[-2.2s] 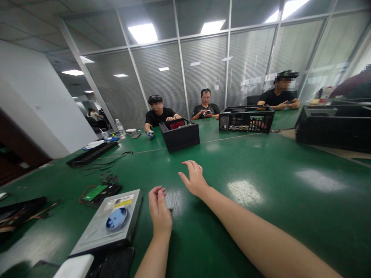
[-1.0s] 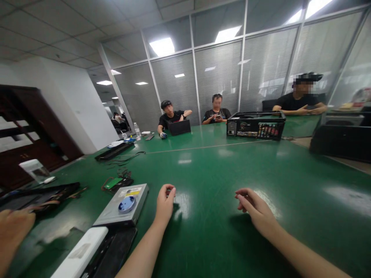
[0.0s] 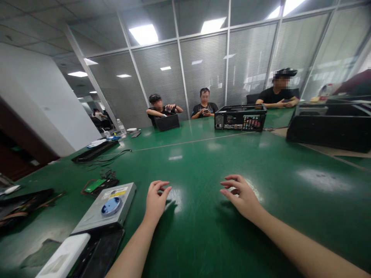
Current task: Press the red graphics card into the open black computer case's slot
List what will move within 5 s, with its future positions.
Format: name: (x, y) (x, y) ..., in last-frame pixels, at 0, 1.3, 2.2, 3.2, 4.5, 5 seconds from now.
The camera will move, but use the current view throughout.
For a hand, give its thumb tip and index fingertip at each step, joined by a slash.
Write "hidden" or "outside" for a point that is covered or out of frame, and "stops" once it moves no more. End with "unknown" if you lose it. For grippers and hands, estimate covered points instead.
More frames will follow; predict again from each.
open black computer case: (168, 123) (168, 123) (171, 151) (234, 228) stops
red graphics card: (161, 121) (161, 121) (161, 121) (161, 121) (209, 183) (213, 183)
left hand: (170, 187)/(169, 185) (154, 184)/(150, 175) (154, 185)/(150, 178) (146, 182)/(148, 176) (152, 182)/(154, 179) (150, 181)/(154, 180)
right hand: (222, 190)/(221, 187) (222, 191)/(223, 195) (172, 154)/(174, 135) (256, 229)/(234, 190) (216, 172)/(216, 171) (223, 188)/(217, 181)

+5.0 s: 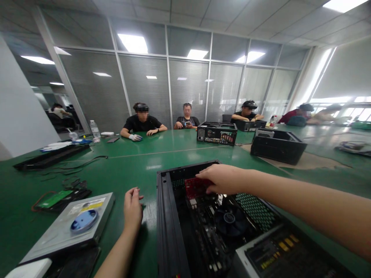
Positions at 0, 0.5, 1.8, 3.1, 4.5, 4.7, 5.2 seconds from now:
red graphics card: (201, 187) (163, 146) stops
left hand: (137, 189)/(139, 188) (136, 190)/(138, 189) (143, 190)/(143, 189) (145, 190)/(148, 193) (149, 191)/(151, 195) stops
right hand: (209, 190)/(204, 185) (213, 235)/(218, 229) (210, 196)/(209, 196) (207, 199)/(205, 201) (207, 201)/(205, 203) stops

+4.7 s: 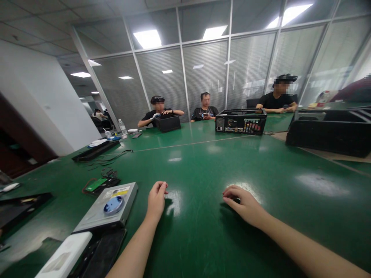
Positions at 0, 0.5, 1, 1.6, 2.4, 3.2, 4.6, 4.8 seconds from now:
open black computer case: (168, 124) (168, 124) (168, 124) (183, 146) (257, 240) (257, 240) (279, 265) (237, 223)
red graphics card: hidden hidden (178, 138) (178, 138) (178, 138) (217, 192) (245, 190) (245, 190)
left hand: (165, 183)/(167, 186) (165, 182)/(166, 185) (159, 182)/(161, 184) (161, 183)/(163, 186) (159, 181)/(160, 181) stops
right hand: (225, 198)/(224, 200) (224, 199)/(223, 201) (208, 204)/(206, 191) (190, 147)/(193, 138) outside/(348, 251) (214, 193)/(219, 186) outside outside

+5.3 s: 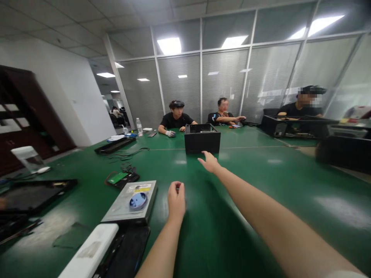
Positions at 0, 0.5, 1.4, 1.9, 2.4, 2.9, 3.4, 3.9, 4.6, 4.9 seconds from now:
left hand: (182, 184)/(182, 185) (183, 183)/(183, 185) (194, 185)/(191, 186) (192, 184)/(190, 185) (192, 184)/(191, 187) (191, 184)/(191, 188) (192, 184)/(191, 188) (193, 184)/(190, 187) (186, 182)/(184, 181) (185, 181)/(182, 182)
right hand: (199, 160)/(201, 154) (218, 198)/(215, 194) (262, 201)/(256, 196) (257, 206)/(253, 199) (259, 200)/(259, 203) (257, 202)/(258, 205) (258, 204)/(259, 208) (256, 206)/(257, 209) (300, 181)/(294, 179) (259, 186)/(257, 177)

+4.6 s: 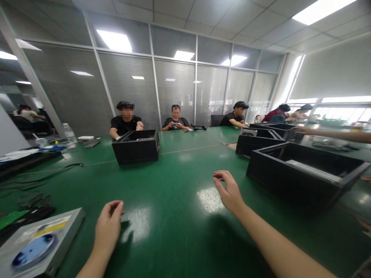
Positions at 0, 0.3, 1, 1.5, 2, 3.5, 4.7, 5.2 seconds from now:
open black computer case: (137, 148) (137, 148) (133, 155) (154, 189) (198, 245) stops
red graphics card: hidden hidden hidden (153, 168) (153, 168) (197, 183) stops
left hand: (122, 203)/(122, 203) (119, 204)/(119, 205) (134, 212)/(136, 212) (89, 212)/(92, 211) (109, 207)/(109, 206) (121, 207)/(122, 208) (126, 207)/(127, 209) (126, 206)/(127, 208)
right hand: (214, 178)/(212, 177) (189, 189)/(189, 181) (145, 153)/(146, 148) (180, 188)/(175, 178) unknown

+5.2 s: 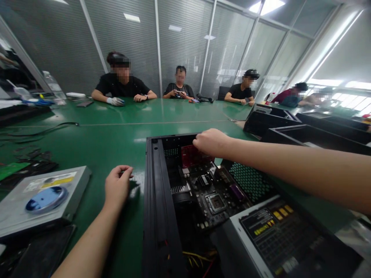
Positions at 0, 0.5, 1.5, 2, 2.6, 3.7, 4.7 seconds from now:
red graphics card: (196, 155) (142, 99) (142, 99) (142, 99) (142, 99) (142, 99) hidden
left hand: (132, 169)/(132, 170) (127, 168)/(127, 169) (113, 171)/(113, 170) (117, 169)/(119, 169) (130, 169)/(129, 169) (147, 177)/(142, 176) (147, 178)/(143, 176)

